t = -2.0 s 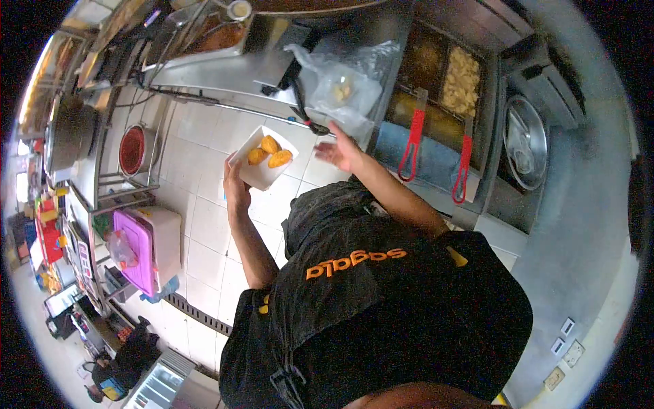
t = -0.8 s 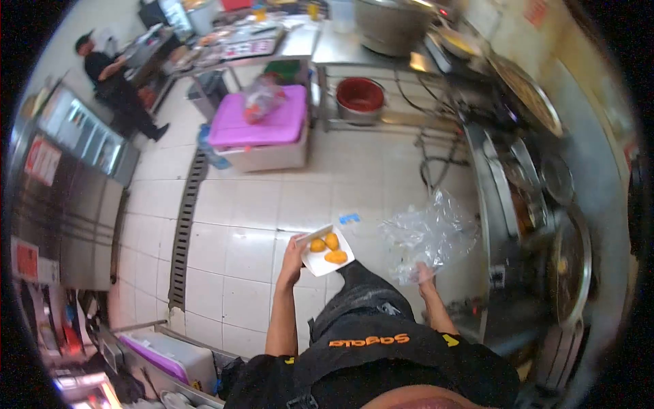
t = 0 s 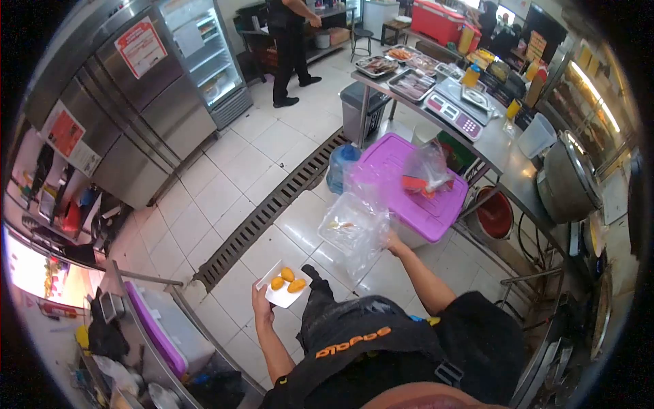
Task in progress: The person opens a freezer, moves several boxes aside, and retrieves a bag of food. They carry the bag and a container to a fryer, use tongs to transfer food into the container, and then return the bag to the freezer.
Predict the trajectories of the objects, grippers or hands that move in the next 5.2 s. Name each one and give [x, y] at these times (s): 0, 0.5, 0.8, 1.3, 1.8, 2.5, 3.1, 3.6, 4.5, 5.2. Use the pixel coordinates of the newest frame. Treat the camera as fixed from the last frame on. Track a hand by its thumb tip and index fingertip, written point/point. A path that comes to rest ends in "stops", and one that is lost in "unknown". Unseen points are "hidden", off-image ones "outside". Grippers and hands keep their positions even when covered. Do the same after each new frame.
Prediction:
white paper tray with fried nuggets: [285, 283] [240, 158] [256, 110] [269, 71] [306, 32] [342, 24] [383, 8] [424, 9] hidden hidden
clear plastic bag with food tub: [353, 225] [294, 153] [302, 119] [308, 70] [336, 52] [362, 35] [376, 29] [393, 25] [396, 28] [395, 22]
left hand: [264, 285]/[263, 277] [226, 154]/[229, 151] [243, 105]/[244, 106] [261, 65]/[262, 66] [301, 28]/[302, 29] [338, 20]/[339, 22] [381, 5]/[383, 6] [421, 5]/[422, 6] [404, 9]/[406, 11] [387, 8]/[388, 10]
right hand: [377, 231]/[375, 235] [316, 161]/[317, 167] [319, 125]/[319, 130] [320, 75]/[319, 80] [342, 57]/[340, 60] [368, 39]/[366, 42] [381, 33]/[379, 35] [397, 31]/[395, 32] [400, 30]/[399, 31] [400, 24]/[399, 24]

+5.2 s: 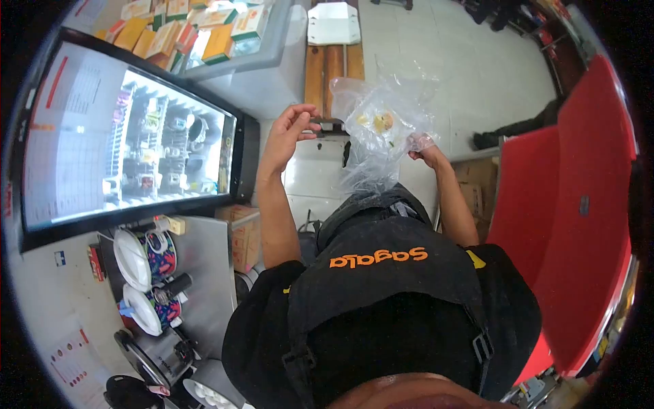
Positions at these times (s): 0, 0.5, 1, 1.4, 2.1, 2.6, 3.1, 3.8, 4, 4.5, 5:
clear plastic bag with food tub: [380, 127] [359, 53] [326, 24] [292, 7] [266, 24] [255, 20] hidden hidden hidden hidden hidden
sliding glass freezer lid: [220, 41] [220, 41] [234, 21] [221, 25] [210, 14] [207, 13] [207, 13] [209, 14] [210, 16] [214, 10] [225, 3]
white takeaway box with orange lettering: [249, 22] [249, 22] [248, 22] [238, 25] [235, 20] [237, 22] [237, 22] [237, 22] [237, 22] [235, 15] [241, 4]
left hand: [307, 114]/[315, 110] [273, 25]/[273, 22] [265, 12]/[266, 10] [249, 16]/[251, 11] [240, 22]/[245, 12] [254, 25]/[251, 16] [247, 35]/[247, 29] [244, 38]/[241, 34] [242, 41]/[240, 37] [239, 28]/[240, 18] [247, 26]/[248, 17]
right hand: [410, 137]/[408, 146] [381, 56]/[380, 63] [335, 31]/[332, 37] [305, 8]/[303, 13] [289, 18]/[292, 20] [266, 16]/[269, 18] [266, 39]/[270, 40] [265, 39]/[266, 42] [250, 23]/[255, 20] [254, 20]/[259, 20] [269, 17]/[276, 13]

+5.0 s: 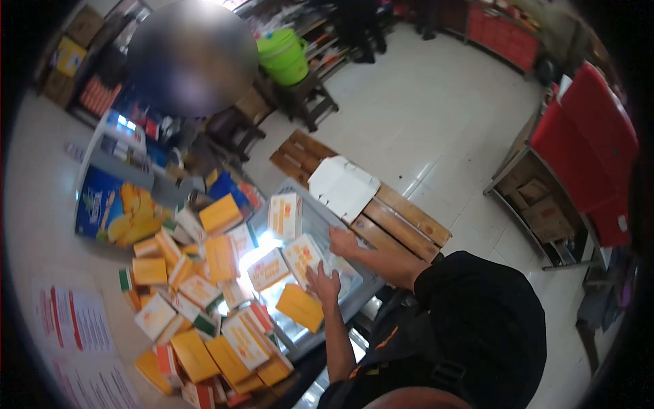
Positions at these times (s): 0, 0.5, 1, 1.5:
sliding glass freezer lid: [291, 271] [330, 284] hidden hidden
white takeaway box with orange lettering: [305, 258] [334, 271] hidden hidden
left hand: [335, 272]/[321, 261] [419, 224]/[413, 226] [574, 284]/[569, 286] [583, 311]/[580, 311]
right hand: [335, 244]/[335, 234] [460, 233]/[461, 233] [549, 343]/[547, 345] [534, 344]/[534, 343]

